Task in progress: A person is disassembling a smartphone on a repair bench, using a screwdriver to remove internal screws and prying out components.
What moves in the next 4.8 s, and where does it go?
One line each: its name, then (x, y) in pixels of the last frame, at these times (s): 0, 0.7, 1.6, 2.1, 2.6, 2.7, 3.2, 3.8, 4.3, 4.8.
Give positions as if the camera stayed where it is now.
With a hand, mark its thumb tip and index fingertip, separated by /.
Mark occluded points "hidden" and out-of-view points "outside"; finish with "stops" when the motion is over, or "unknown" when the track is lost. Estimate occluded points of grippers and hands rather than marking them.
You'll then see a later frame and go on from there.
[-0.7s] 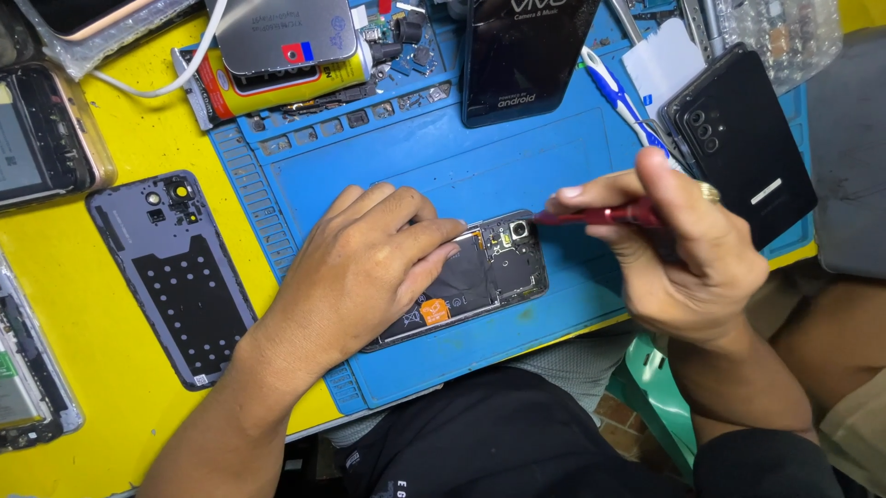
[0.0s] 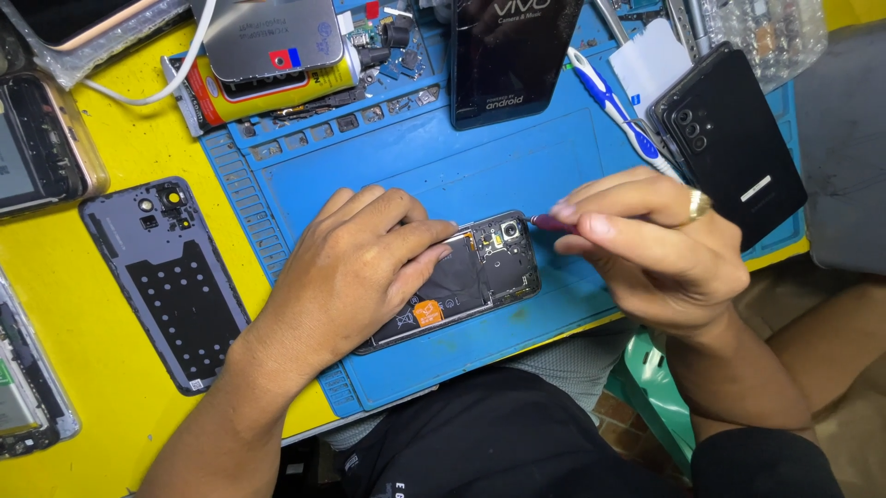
smartphone with back cover removed: (444, 284) (444, 284) (443, 287) (448, 287) (450, 291) (449, 294) (437, 318) (365, 323) (430, 347) (427, 350)
red precision screwdriver: (556, 223) (566, 221) (593, 209) (597, 229) (668, 215) (675, 215) (665, 216) (487, 247) (580, 189) (442, 220)
left hand: (444, 252)/(452, 230) (445, 254)/(452, 232) (447, 255)/(449, 232) (444, 341)/(431, 230) (438, 338)/(433, 238) (444, 345)/(435, 234) (439, 388)/(433, 263) (331, 306)/(422, 302) (428, 403)/(427, 301) (426, 405)/(421, 317)
right hand: (559, 232)/(594, 211) (560, 254)/(589, 196) (587, 244)/(613, 184) (574, 246)/(614, 184) (660, 216)/(754, 165) (670, 211)/(770, 161) (670, 213)/(761, 154) (505, 256)/(442, 247) (530, 233)/(529, 212) (440, 256)/(443, 245)

